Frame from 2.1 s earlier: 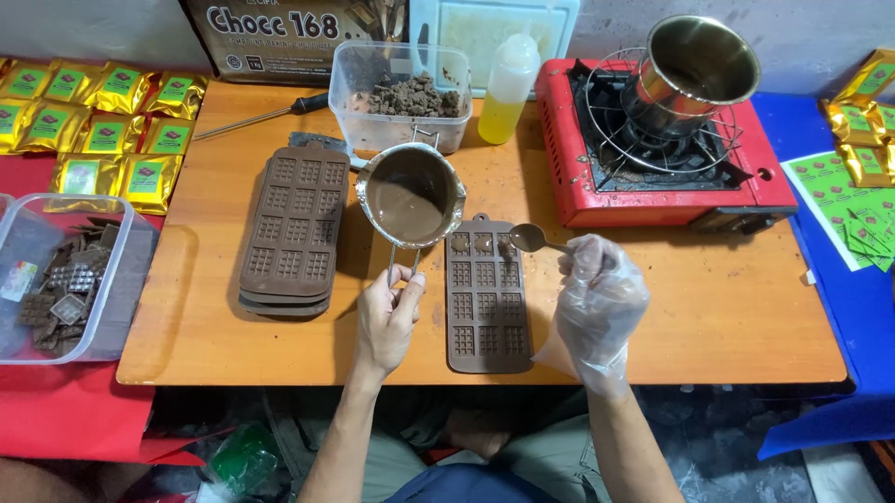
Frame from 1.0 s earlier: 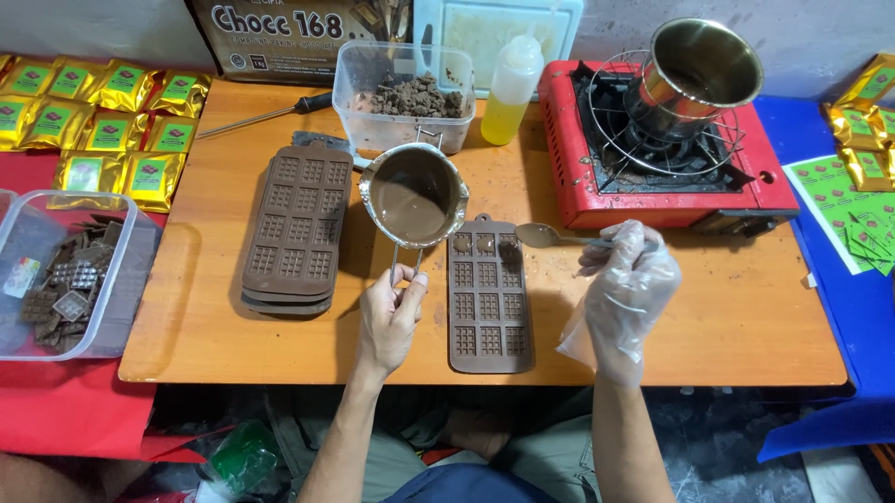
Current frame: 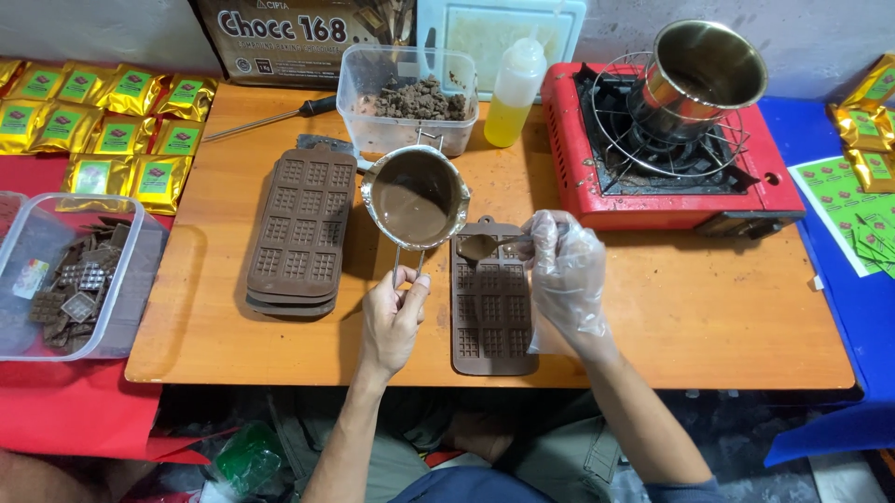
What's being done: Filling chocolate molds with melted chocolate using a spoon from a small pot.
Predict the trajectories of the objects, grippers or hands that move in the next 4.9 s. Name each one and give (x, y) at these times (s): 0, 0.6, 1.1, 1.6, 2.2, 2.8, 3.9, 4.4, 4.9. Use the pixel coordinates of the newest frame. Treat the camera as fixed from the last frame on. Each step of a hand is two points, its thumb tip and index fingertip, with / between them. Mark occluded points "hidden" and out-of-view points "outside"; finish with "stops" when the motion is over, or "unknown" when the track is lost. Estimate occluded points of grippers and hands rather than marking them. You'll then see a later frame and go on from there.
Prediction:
right hand: (543, 212)/(526, 230) (542, 189)/(526, 213) (538, 188)/(521, 209) (534, 190)/(518, 212) (535, 190)/(519, 211) (538, 195)/(524, 216) (507, 212)/(510, 222) (512, 209)/(513, 220) (513, 196)/(502, 219)

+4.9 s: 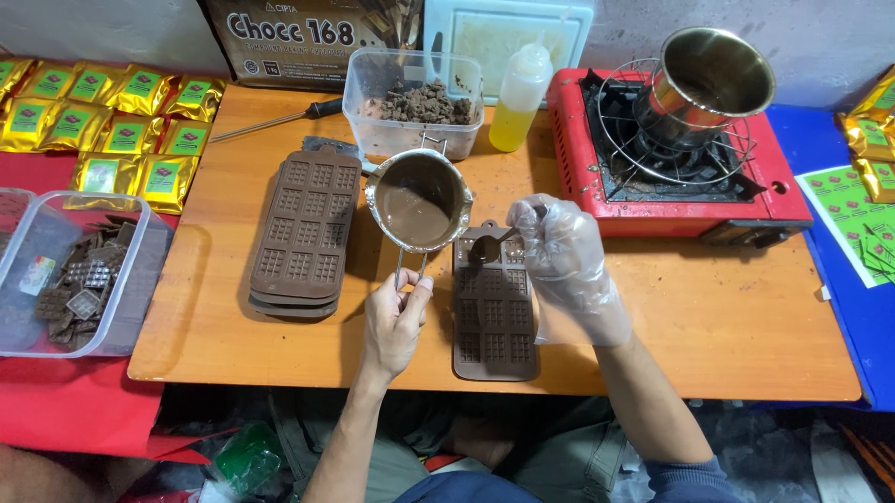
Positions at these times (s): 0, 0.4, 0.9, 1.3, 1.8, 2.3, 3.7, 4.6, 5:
left hand: (426, 284)/(431, 296) (424, 281)/(428, 297) (421, 278)/(428, 298) (412, 270)/(429, 295) stops
right hand: (518, 201)/(506, 224) (514, 204)/(506, 229) (525, 193)/(514, 218) (528, 189)/(515, 215) (530, 186)/(515, 209) (534, 189)/(518, 209) (530, 198)/(519, 221) (541, 197)/(526, 221) (549, 196)/(529, 220)

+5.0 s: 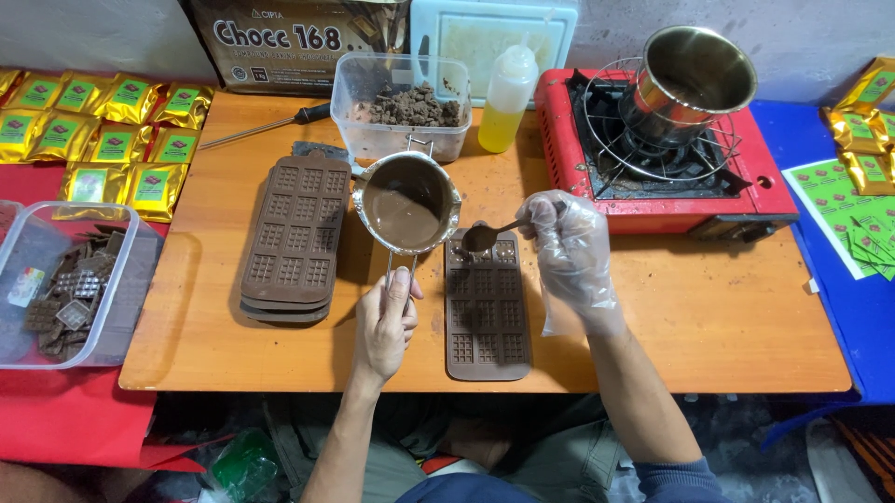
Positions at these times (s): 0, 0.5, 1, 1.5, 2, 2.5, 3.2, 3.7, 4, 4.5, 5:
chocolate-coated metal spoon: (501, 229) (495, 229) (519, 227) (513, 224) (516, 234) (513, 235) (511, 234) (510, 223) (511, 221) (513, 224) (513, 229)
right hand: (535, 195)/(517, 220) (526, 192)/(512, 215) (564, 183)/(539, 208) (547, 187)/(527, 212) (551, 188)/(533, 213) (542, 192)/(527, 220) (540, 192)/(525, 218) (538, 189)/(524, 209) (540, 191)/(524, 208) (531, 200)/(523, 220) (528, 207)/(524, 226)

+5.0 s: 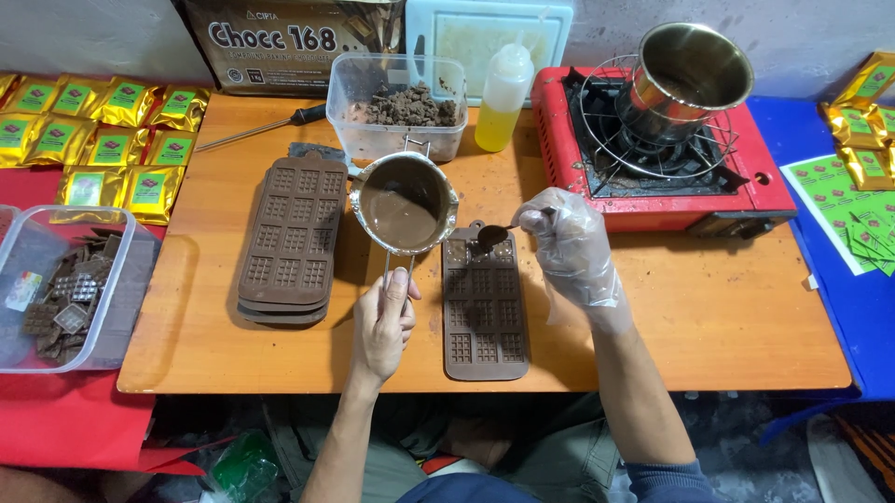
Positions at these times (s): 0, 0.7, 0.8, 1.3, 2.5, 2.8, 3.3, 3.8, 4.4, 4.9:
chocolate-coated metal spoon: (509, 228) (513, 233) (514, 234) (510, 225) (525, 224) (529, 226) (528, 221) (527, 224) (529, 235) (533, 232)
right hand: (523, 206)/(520, 225) (534, 200)/(524, 223) (538, 199)/(527, 222) (534, 193)/(522, 212) (562, 183)/(542, 211) (553, 187)/(539, 206) (548, 186)/(536, 202) (551, 189)/(539, 207) (549, 190)/(539, 215) (556, 189)/(548, 212)

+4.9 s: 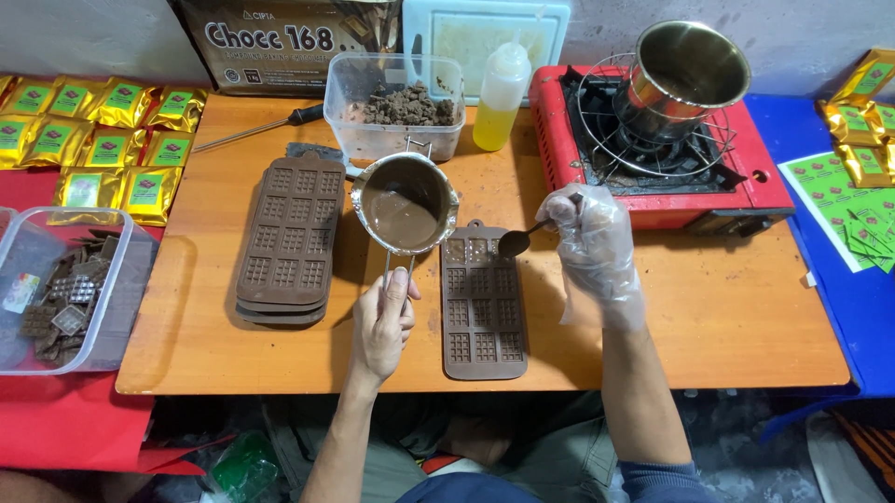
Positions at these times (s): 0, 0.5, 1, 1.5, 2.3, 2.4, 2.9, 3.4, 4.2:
right hand: (555, 188)/(546, 211) (535, 202)/(530, 219) (539, 205)/(532, 223) (542, 198)/(533, 219) (539, 199)/(530, 213) (537, 202)/(530, 213) (530, 213)/(526, 224) (529, 213)/(526, 224) (522, 217)/(518, 228)

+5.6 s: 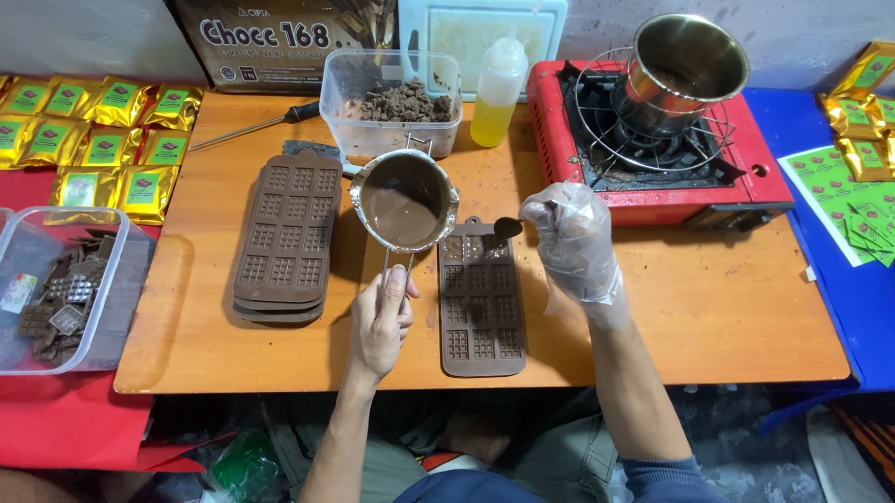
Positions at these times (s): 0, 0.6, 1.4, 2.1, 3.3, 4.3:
chocolate-coated metal spoon: (520, 221) (536, 200) (518, 218) (505, 226) stops
right hand: (524, 205)/(521, 215) (610, 163)/(581, 183) (559, 169)/(537, 196) (532, 186)/(516, 207) stops

